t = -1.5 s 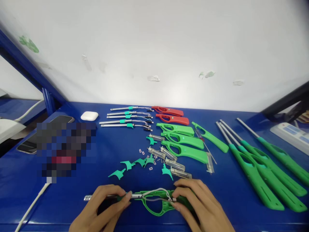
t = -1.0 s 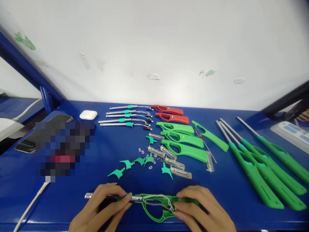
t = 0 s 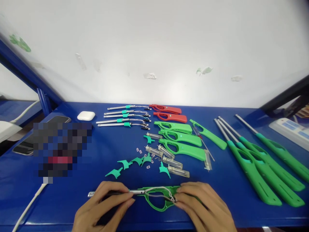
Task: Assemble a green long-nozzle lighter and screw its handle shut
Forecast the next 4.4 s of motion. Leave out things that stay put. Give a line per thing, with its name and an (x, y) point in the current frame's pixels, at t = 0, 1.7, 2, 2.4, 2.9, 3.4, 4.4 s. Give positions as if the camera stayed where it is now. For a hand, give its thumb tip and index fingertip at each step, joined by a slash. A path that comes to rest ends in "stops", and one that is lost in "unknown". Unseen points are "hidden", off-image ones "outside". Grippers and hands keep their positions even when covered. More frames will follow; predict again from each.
teal plastic trigger: (114, 173) (118, 173) (130, 181) (161, 198) (163, 197) (163, 197) (165, 195)
left hand: (129, 197)/(131, 196) (115, 170)/(118, 167) (121, 186)/(123, 178) (143, 198)/(156, 191) (141, 193)/(158, 190) (141, 195)/(159, 191) (141, 192)/(162, 186)

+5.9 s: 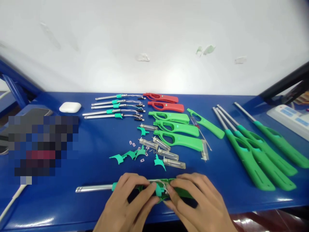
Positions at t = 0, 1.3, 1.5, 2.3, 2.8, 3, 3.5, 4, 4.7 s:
clear gas tank: (174, 164) (183, 166) (184, 165) (186, 164) (182, 168) (181, 170) (185, 171) (184, 175) (184, 176)
small metal valve clip: (142, 160) hidden hidden hidden (153, 162) (156, 159) (173, 169) (174, 169) (175, 172)
left hand: (148, 194)/(155, 187) (135, 159)/(141, 159) (133, 160)/(143, 158) (134, 161)/(144, 160) (148, 165)/(151, 167) (154, 161)/(158, 153) (165, 167)/(172, 173) (165, 169)/(176, 170) (160, 167)/(165, 189)
right hand: (171, 194)/(169, 195) (186, 167)/(181, 164) (187, 168)/(182, 164) (189, 166)/(185, 163) (184, 170)/(178, 162) (184, 172)/(178, 165) (184, 173)/(182, 165) (184, 180)/(180, 170) (185, 182)/(179, 171)

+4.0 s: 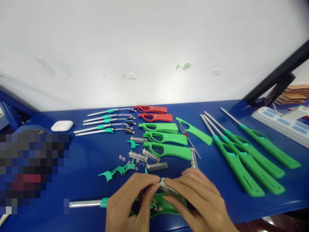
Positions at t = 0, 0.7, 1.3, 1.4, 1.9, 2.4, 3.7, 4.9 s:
clear gas tank: (170, 188) (171, 190) (174, 180) (174, 180) (169, 192) stops
small metal valve clip: (159, 183) (160, 186) (163, 179) (163, 179) (158, 191) (157, 191) (156, 192) (156, 193)
left hand: (152, 184)/(160, 185) (146, 182)/(149, 206) (139, 198)/(154, 198) (142, 198)/(154, 198) (140, 196)/(156, 187) (141, 196)/(155, 188) (146, 197)/(154, 197) (145, 196)/(154, 196)
right hand: (169, 194)/(166, 184) (171, 196)/(163, 185) (175, 184)/(167, 174) (175, 184)/(167, 174) (170, 193)/(161, 186) (171, 194)/(161, 186) (170, 195)/(159, 189) (169, 193)/(160, 185)

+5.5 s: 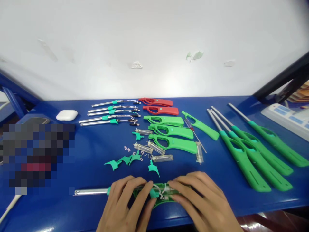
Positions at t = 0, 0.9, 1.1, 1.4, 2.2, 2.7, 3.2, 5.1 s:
left hand: (144, 196)/(153, 184) (144, 196)/(154, 186) (144, 198)/(154, 187) (145, 195)/(154, 188) (144, 193)/(151, 182) (141, 190)/(148, 182) (130, 193)/(149, 186) unknown
right hand: (179, 194)/(168, 186) (182, 191)/(167, 185) (182, 191)/(167, 185) (182, 188)/(166, 182) (179, 193)/(164, 182) (179, 191)/(164, 182) (178, 191)/(164, 182) (204, 129)/(201, 121)

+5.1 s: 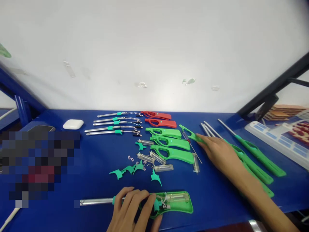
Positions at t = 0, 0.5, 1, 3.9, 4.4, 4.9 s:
green lower handle shell: hidden hidden (166, 207) (175, 218) (164, 210) (155, 203)
metal nozzle with teal collar and wires: hidden hidden (115, 201) (121, 202) (110, 209) (98, 217)
teal plastic trigger: hidden hidden (155, 205) (163, 214) (153, 207) (144, 200)
green upper handle shell: (197, 137) (201, 149) (165, 202) (175, 213) (164, 206) (155, 199)
right hand: (199, 141)/(196, 134) (214, 160)/(205, 144) (182, 224)/(168, 195) (182, 231)/(172, 197) (191, 141)/(189, 136) (185, 139)/(186, 133)

